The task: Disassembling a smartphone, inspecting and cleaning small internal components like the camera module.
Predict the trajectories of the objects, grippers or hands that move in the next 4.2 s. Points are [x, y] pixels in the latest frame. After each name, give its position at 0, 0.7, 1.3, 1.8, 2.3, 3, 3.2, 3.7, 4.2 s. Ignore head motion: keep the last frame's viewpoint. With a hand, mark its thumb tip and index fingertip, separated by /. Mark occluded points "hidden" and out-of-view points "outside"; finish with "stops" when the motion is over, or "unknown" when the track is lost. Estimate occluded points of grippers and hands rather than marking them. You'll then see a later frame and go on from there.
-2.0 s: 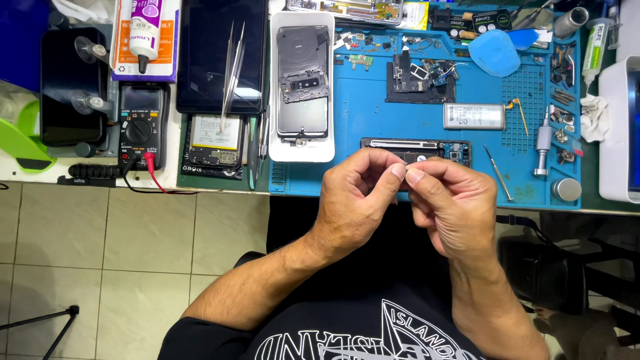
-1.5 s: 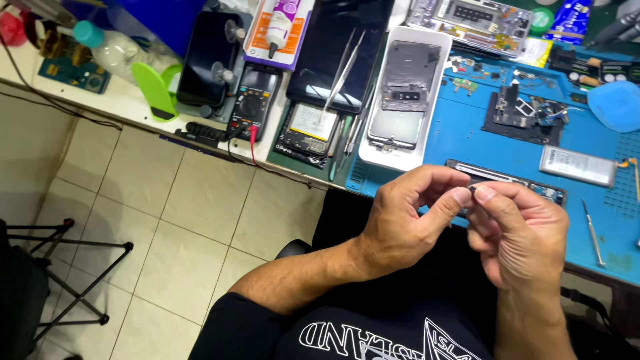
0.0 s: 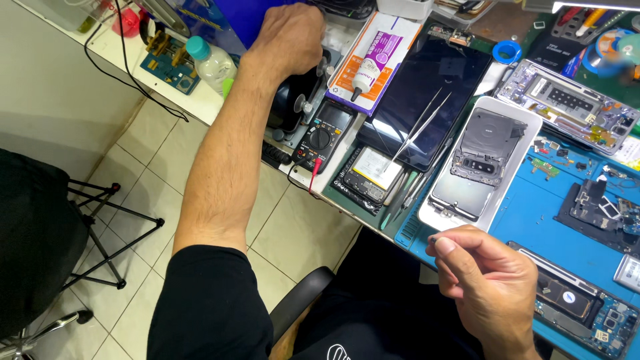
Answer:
small black camera module: [432, 240] [439, 243] [515, 273] [536, 273] [555, 282] [556, 302] [555, 305] [560, 305] [570, 302]
white cleaning cloth: [332, 36] [365, 130] [498, 225] [511, 251] [533, 285] [532, 282] [531, 282] [533, 287] [533, 276]
left hand: [295, 46]/[301, 52] [347, 112]/[369, 105] [466, 226]/[487, 203] [487, 247]/[503, 218] [534, 286]/[541, 270] [532, 292]/[535, 293] [536, 293]/[534, 297] [542, 294]/[543, 290] [535, 292]/[541, 292]
right hand: [441, 244]/[432, 244] [447, 244]/[442, 249] [523, 279]/[516, 280] [546, 280]/[535, 272] [561, 286]/[550, 279] [564, 308]/[556, 302] [563, 311]/[555, 305] [570, 310]/[558, 305] [573, 305]/[563, 302]

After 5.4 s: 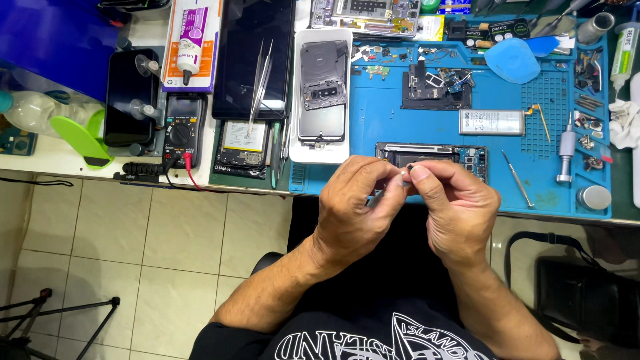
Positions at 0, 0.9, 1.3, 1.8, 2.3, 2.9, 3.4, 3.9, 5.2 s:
small black camera module: [409, 169] [397, 176] [406, 185] [424, 178] [427, 174] [424, 171] [430, 166] [425, 170] [417, 175]
white cleaning cloth: [403, 178] [394, 177] [401, 181] [419, 173] [421, 180] [423, 188] [418, 197] [416, 201] [402, 213]
left hand: [399, 171]/[399, 172] [394, 175]/[392, 180] [403, 181]/[400, 188] [426, 182]/[419, 181] [421, 175]/[418, 179] [418, 170]/[415, 174] [424, 159]/[420, 165] [424, 163]/[419, 168] [415, 176]/[410, 183]
right hand: [415, 166]/[415, 164] [408, 173]/[407, 169] [411, 188]/[410, 184] [432, 183]/[431, 179] [431, 179]/[434, 173] [426, 175]/[427, 175] [435, 167]/[437, 164] [431, 169]/[434, 164] [419, 174]/[420, 179]

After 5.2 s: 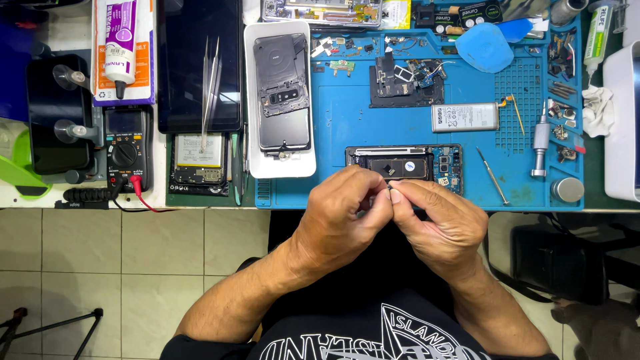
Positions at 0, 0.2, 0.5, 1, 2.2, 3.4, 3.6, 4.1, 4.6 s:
small black camera module: [390, 187] [390, 188] [389, 188] [390, 191] [401, 175] [392, 188] [390, 187] [385, 168] [371, 161]
white cleaning cloth: [377, 229] [375, 230] [376, 230] [377, 229] [382, 217] [376, 225] [375, 224] [365, 213] [352, 197]
left hand: [388, 187]/[383, 196] [386, 191]/[380, 197] [384, 189]/[380, 197] [390, 192]/[385, 196] [380, 189]/[381, 186] [387, 194]/[385, 194] [383, 191]/[382, 191] [363, 188]/[377, 176] [349, 174]/[352, 164]
right hand: [392, 186]/[394, 191] [390, 189]/[394, 194] [390, 189]/[394, 194] [390, 193]/[394, 194] [408, 174]/[405, 174] [396, 187]/[395, 187] [395, 185]/[394, 185] [387, 166]/[386, 164] [377, 157]/[377, 156]

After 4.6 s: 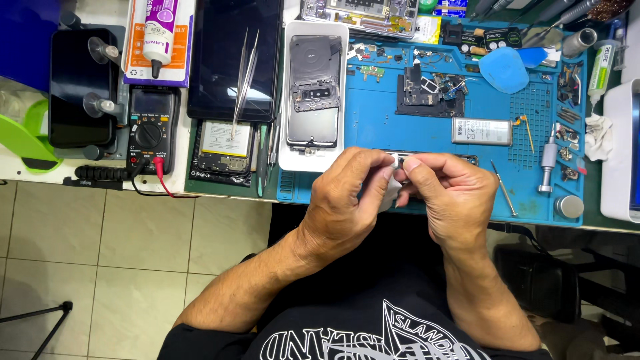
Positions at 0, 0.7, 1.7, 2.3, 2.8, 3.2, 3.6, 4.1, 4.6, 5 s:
small black camera module: [401, 161] [404, 167] [401, 170] [403, 171] hidden hidden hidden hidden [405, 176] [407, 174]
white cleaning cloth: [390, 192] [395, 196] [391, 203] [395, 192] [394, 192] [393, 196] [393, 195] [393, 195] [400, 205] [388, 187]
left hand: [389, 169]/[392, 160] [398, 170]/[400, 169] [396, 174]/[395, 182] [390, 170]/[392, 158] [393, 170]/[391, 171] [393, 175]/[390, 178] [395, 175]/[391, 180] [400, 177]/[395, 180] [393, 175]/[394, 178] [370, 164]/[372, 163]
right hand: [408, 158]/[407, 157] [407, 167]/[407, 166] [407, 171]/[402, 175] [410, 168]/[411, 169] [404, 169]/[403, 173] [404, 174]/[402, 178] [404, 174]/[403, 180] [402, 178]/[402, 185] [412, 173]/[411, 175] [413, 174]/[411, 175]

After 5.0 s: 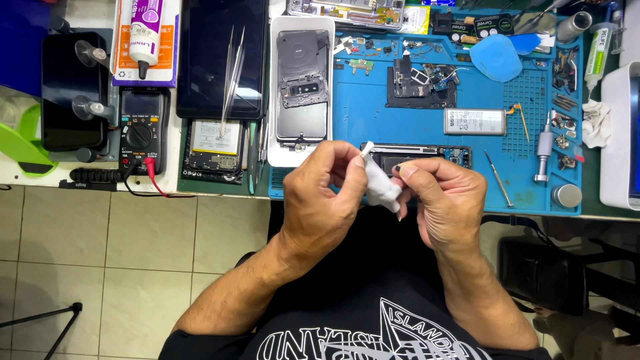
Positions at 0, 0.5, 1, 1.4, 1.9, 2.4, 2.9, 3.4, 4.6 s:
small black camera module: [397, 168] [395, 172] [395, 184] [395, 185] [469, 165] [460, 207] [446, 185] [402, 172] [429, 165]
white cleaning cloth: [379, 182] [323, 131] [306, 128] stops
long metal tweezers: [232, 78] [232, 78] [232, 78] [232, 78] [232, 78] [232, 78] [232, 78] [231, 63] [335, 171]
left hand: [357, 158]/[359, 158] [300, 102]/[310, 98] [382, 180]/[391, 176] [383, 184]/[392, 176] [380, 232]/[370, 225] [441, 207]/[435, 199] [406, 230]/[383, 233] [235, 89]/[221, 91] [351, 164]/[345, 148]
right hand: [403, 168]/[401, 168] [403, 171]/[398, 173] [402, 180]/[395, 183] [406, 182]/[400, 186] [481, 164]/[475, 168] [465, 208]/[458, 208] [452, 184]/[447, 186] [410, 171]/[407, 173] [437, 162]/[432, 164]

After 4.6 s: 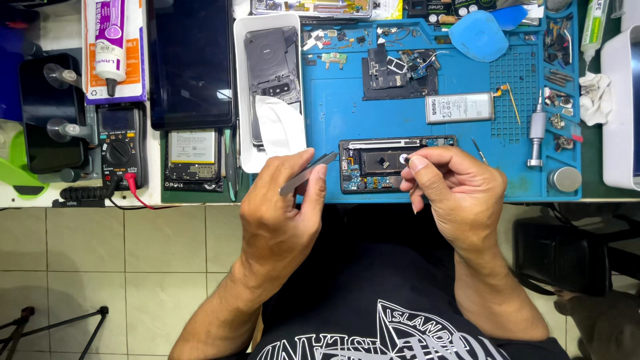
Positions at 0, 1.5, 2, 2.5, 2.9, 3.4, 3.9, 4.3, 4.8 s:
small black camera module: [408, 160] [407, 165] [402, 172] [399, 172] [399, 173] [396, 171] stops
long metal tweezers: [306, 175] [339, 187] [333, 209] [333, 207] [330, 205] [319, 181] [319, 175] stops
left hand: [319, 168]/[310, 152] [357, 192]/[364, 178] [367, 203]/[357, 186] [362, 201]/[357, 187] [360, 199]/[355, 186] [348, 180]/[350, 170] [343, 171]/[350, 167] stops
right hand: [416, 157]/[411, 159] [415, 164]/[404, 168] [412, 169]/[405, 170] [408, 168]/[400, 170] [408, 170]/[400, 171] [406, 167]/[399, 169] [403, 168]/[395, 169] stops

